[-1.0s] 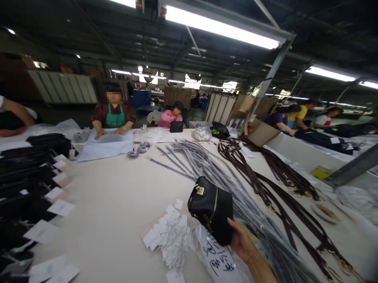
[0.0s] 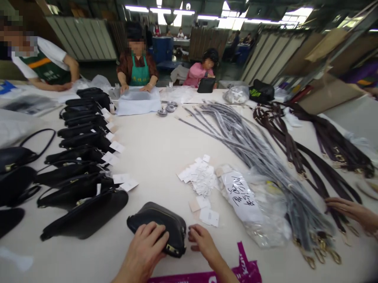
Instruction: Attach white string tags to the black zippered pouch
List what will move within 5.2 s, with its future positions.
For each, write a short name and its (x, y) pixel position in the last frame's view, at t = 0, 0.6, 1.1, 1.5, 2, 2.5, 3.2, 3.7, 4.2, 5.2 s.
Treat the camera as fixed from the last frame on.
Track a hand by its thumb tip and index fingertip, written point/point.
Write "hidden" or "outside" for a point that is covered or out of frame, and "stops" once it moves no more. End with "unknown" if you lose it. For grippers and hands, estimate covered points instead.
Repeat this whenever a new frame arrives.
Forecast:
black zippered pouch with gold clasp: (158, 226) (152, 213) stops
white paper tag with string: (209, 217) (209, 217) (209, 217) (212, 218) (196, 247) (189, 255) (202, 272) (188, 250) (177, 233) (181, 249)
left hand: (160, 244)/(169, 235) (157, 231)/(169, 220) outside/(189, 270) (178, 266)/(183, 265) (192, 246)/(191, 253) (191, 257)/(193, 258) (186, 272)/(197, 281) unknown
right hand: (189, 228)/(189, 232) (225, 228)/(223, 230) (221, 220)/(220, 221) (216, 217)/(221, 228) (210, 237)/(211, 237) (198, 245)/(201, 249) (217, 234)/(215, 238) unknown

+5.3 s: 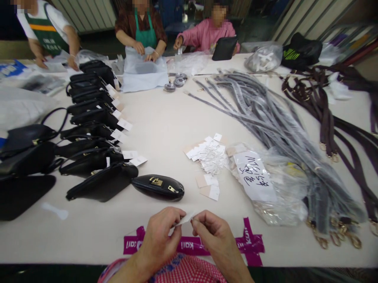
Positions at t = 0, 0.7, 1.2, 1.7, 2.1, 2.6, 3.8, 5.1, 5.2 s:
white paper tag with string: (184, 220) (187, 224) (184, 220) (187, 223) (190, 234) (190, 223) (190, 194) (185, 191) (186, 190)
left hand: (175, 225)/(181, 228) (179, 227)/(186, 232) (184, 222)/(185, 228) (182, 228)/(187, 233) (184, 242)/(192, 217) (185, 226)/(186, 236) (182, 191)/(187, 192) (182, 193)/(186, 195) (182, 193)/(186, 195)
right hand: (192, 219)/(195, 230) (193, 222)/(197, 224) (196, 217)/(197, 227) (195, 218)/(194, 217) (194, 232)/(193, 235) (205, 226)/(199, 221) (193, 198)/(193, 204) (187, 193)/(186, 196) (187, 192)/(187, 194)

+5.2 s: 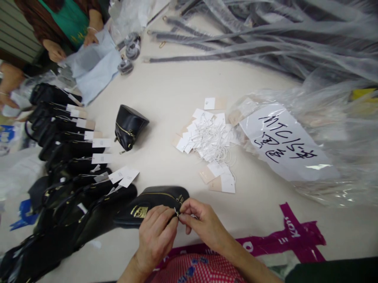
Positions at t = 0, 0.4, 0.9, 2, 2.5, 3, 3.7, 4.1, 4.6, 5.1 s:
white paper tag with string: (177, 213) (177, 215) (181, 219) (228, 224) (241, 229) (243, 225) (188, 242) (181, 221) (178, 216) (175, 216)
left hand: (173, 220)/(179, 221) (172, 223)/(180, 223) (178, 224)/(181, 215) (194, 257)/(207, 256) (223, 221)/(230, 213) (233, 214)/(231, 208) (182, 247)/(187, 241) (172, 223)/(176, 218) (169, 221)/(176, 223) (170, 222)/(177, 224)
right hand: (179, 217)/(181, 217) (176, 213)/(177, 212) (181, 203)/(183, 206) (246, 203)/(237, 198) (257, 210)/(254, 208) (256, 212)/(252, 209) (190, 245)/(192, 250) (184, 222)/(185, 228) (179, 217)/(183, 224) (175, 221)/(178, 217)

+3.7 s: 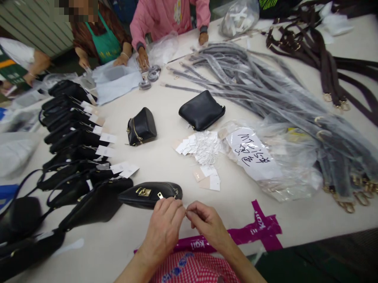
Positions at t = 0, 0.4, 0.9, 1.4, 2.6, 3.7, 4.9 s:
white paper tag with string: (185, 211) (179, 199) (177, 195) (175, 195) (177, 195) (183, 183) hidden
left hand: (181, 211)/(185, 210) (172, 199)/(176, 196) (170, 197)/(176, 199) (171, 198)/(176, 200) (171, 200)/(177, 202) (179, 190)/(182, 198) unknown
right hand: (186, 213)/(187, 220) (182, 201)/(181, 207) (178, 196)/(179, 204) (175, 198)/(176, 198) (173, 187)/(176, 193) (177, 178)/(180, 184) unknown

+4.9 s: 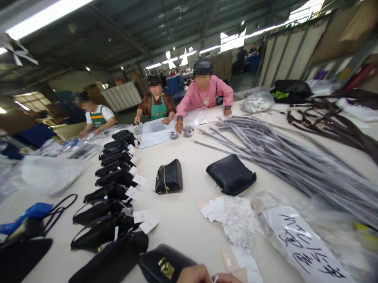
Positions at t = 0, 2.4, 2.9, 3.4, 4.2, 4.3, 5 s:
white paper tag with string: hidden hidden hidden (210, 278) outside (207, 275) outside
black pouch with wrist strap: (231, 175) (189, 166) (184, 172) (204, 174) stops

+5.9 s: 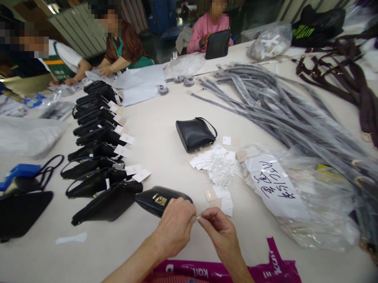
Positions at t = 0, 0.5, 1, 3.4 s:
left hand: (193, 215)/(192, 224) (193, 211)/(193, 221) (189, 215)/(191, 223) (182, 125)/(180, 124)
right hand: (200, 218)/(203, 219) (199, 213)/(204, 216) (199, 215)/(203, 223) (223, 145)/(221, 148)

